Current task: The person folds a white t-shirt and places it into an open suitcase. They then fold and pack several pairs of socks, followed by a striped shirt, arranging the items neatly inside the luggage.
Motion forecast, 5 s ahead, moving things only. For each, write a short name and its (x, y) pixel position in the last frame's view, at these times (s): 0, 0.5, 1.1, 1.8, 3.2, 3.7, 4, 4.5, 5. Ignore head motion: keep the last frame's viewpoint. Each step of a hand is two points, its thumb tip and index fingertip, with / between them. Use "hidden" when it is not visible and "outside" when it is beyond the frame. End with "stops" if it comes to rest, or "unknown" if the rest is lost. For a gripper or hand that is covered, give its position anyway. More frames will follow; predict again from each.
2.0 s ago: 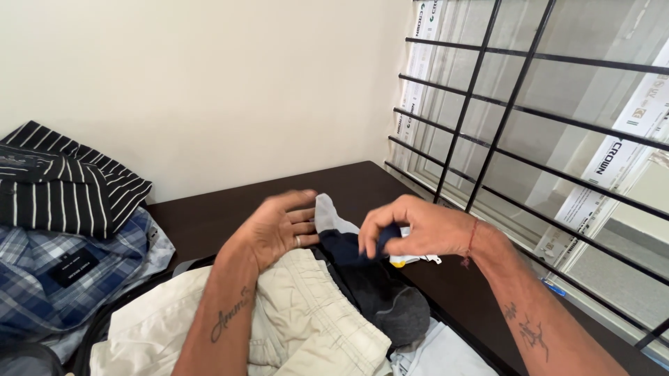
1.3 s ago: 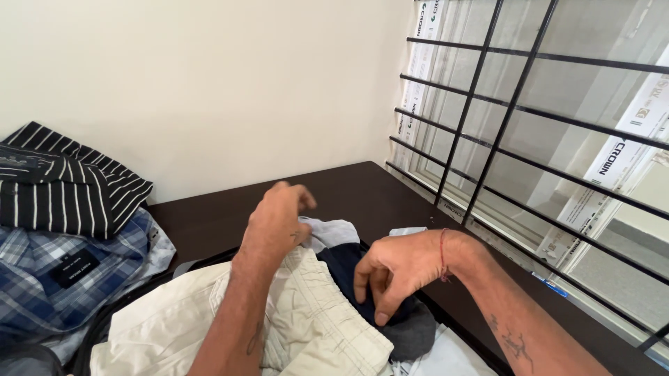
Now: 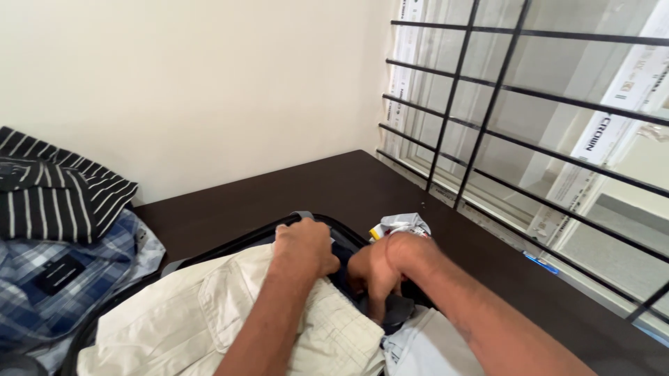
grey and white socks with yellow cuffs: (401, 226) (392, 235) (398, 206) (397, 174) (329, 254) (327, 260) (332, 257) (332, 249) (330, 260)
left hand: (325, 258)/(318, 249) (332, 228)/(323, 231) (338, 220)/(335, 217) (385, 204)/(340, 161) (310, 235)/(294, 224) (317, 227)/(310, 212) (320, 253)/(310, 239) (332, 268)/(311, 244) (329, 264)/(308, 253)
right hand: (375, 326)/(361, 301) (400, 240)/(396, 237) (392, 195)/(405, 171) (413, 118)/(402, 117) (352, 269)/(351, 231) (354, 300)/(348, 269) (368, 318)/(348, 290) (358, 289)/(347, 272) (389, 337)/(327, 257)

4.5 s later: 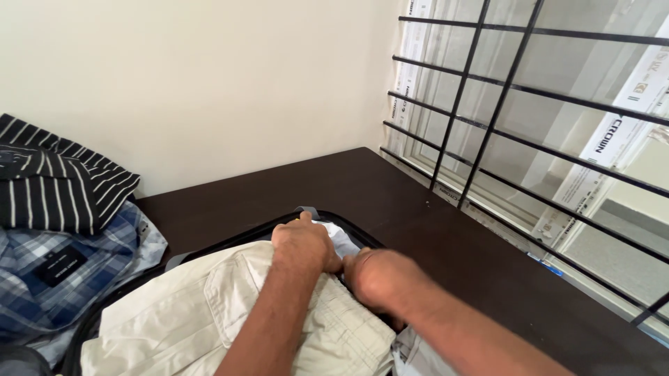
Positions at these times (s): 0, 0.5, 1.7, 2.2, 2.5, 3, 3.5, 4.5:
grey and white socks with yellow cuffs: (341, 244) (338, 257) (301, 310) stops
open suitcase with grey lining: (251, 315) (251, 315) (251, 315) outside outside outside outside outside
left hand: (339, 264)/(318, 240) (336, 260)/(314, 248) outside outside outside outside outside outside
right hand: (365, 286)/(354, 269) (396, 334)/(333, 253) (315, 268)/(301, 261) (371, 245)/(388, 259) (365, 262)/(385, 265) (385, 255)/(407, 257) (188, 329)/(202, 256) (242, 334)/(244, 279)

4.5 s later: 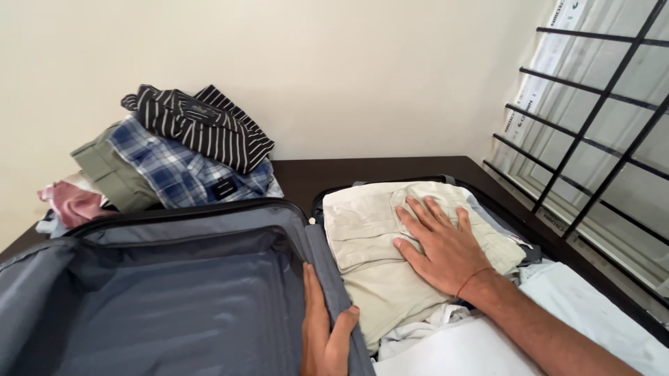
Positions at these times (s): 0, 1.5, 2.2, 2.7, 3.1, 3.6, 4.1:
open suitcase with grey lining: (329, 292) (325, 253) stops
black shirt with white stripes: (206, 125) (206, 125) (206, 125) (206, 125) (122, 126) (102, 128) (71, 194)
left hand: (350, 309)/(310, 268) outside/(5, 348) (4, 237)/outside (80, 175)/(49, 145) (90, 191)/(76, 168) (113, 185)/(112, 173) (71, 181)/(105, 159)
right hand: (400, 244)/(402, 211) (87, 375)/(115, 357) (129, 286)/(152, 262) (156, 193)/(168, 190) (143, 167)/(149, 128) (152, 132)/(140, 122) (105, 218)/(80, 187)

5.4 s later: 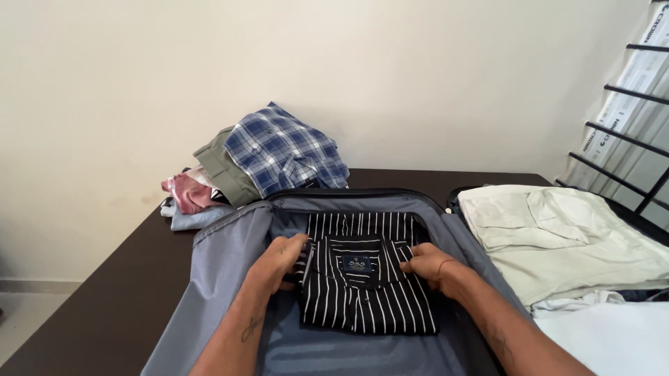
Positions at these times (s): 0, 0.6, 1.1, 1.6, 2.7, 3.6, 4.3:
black shirt with white stripes: (364, 277) (364, 279) (365, 279) (365, 279) (365, 304) (346, 300) (348, 302)
left hand: (302, 244)/(310, 254) (316, 241)/(289, 231) (319, 262)/(312, 252) (334, 257)/(310, 241) (324, 307)/(330, 299) (275, 316)/(279, 304) (281, 295)/(274, 297)
right hand: (403, 264)/(406, 262) (400, 257)/(414, 244) (396, 275)/(418, 273) (397, 257)/(396, 262) (397, 264)/(419, 243) (405, 256)/(404, 253) (409, 249)/(410, 248)

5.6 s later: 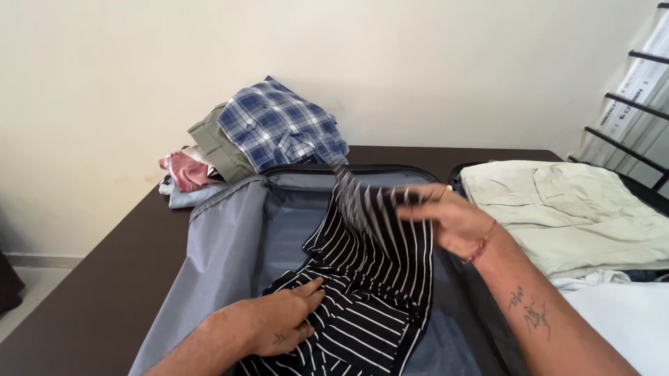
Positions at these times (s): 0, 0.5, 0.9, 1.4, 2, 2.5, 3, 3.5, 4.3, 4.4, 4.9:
black shirt with white stripes: (355, 280) (325, 304) (328, 308) (331, 318) (327, 318) (326, 235) (343, 303) (341, 301) (354, 301) (356, 303) (357, 307)
left hand: (308, 331)/(319, 296) (274, 257)/(276, 257) (285, 263)/(271, 229) (247, 339)/(246, 324) (320, 372)/(323, 354) outside/(339, 316) outside/(340, 368) (391, 352)/(392, 343) (429, 362)/(418, 351) (423, 362)/(419, 340) (390, 371)/(397, 339)
right hand: (403, 210)/(387, 195) (377, 312)/(348, 328) (356, 230)/(355, 246) (335, 261)/(349, 264) (323, 302)/(349, 271) (355, 224)/(358, 198) (386, 264)/(397, 274) (367, 243)/(379, 221) (385, 224)/(403, 217) (382, 232)/(400, 236) (413, 324)/(438, 322)

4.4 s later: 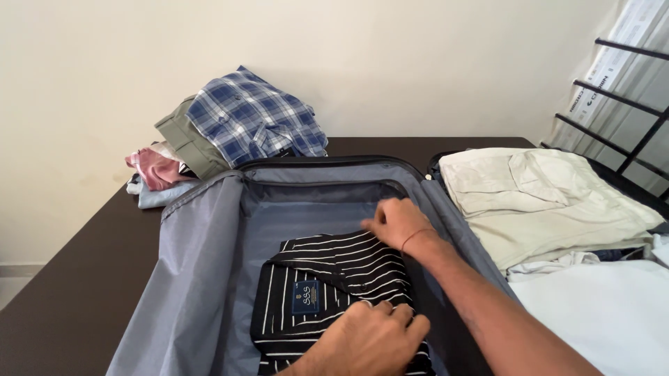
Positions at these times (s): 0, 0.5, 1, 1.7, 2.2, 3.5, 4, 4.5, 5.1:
black shirt with white stripes: (339, 298) (340, 301) (321, 304) (330, 301) (336, 300) (345, 305) stops
left hand: (408, 353)/(403, 332) (375, 364)/(381, 332) (345, 245)/(347, 230) (350, 212)/(339, 210) (355, 232)/(351, 212) (351, 231)/(357, 216) (402, 267)/(394, 266) (432, 291)/(417, 265) (425, 348)/(411, 343)
right hand: (364, 225)/(381, 227) (397, 315)/(422, 311) (402, 330)/(395, 284) (413, 326)/(438, 330) (431, 309)/(426, 290) (389, 281)/(417, 303) (404, 272)/(417, 279) (459, 334)/(451, 336) (444, 351)/(439, 336)

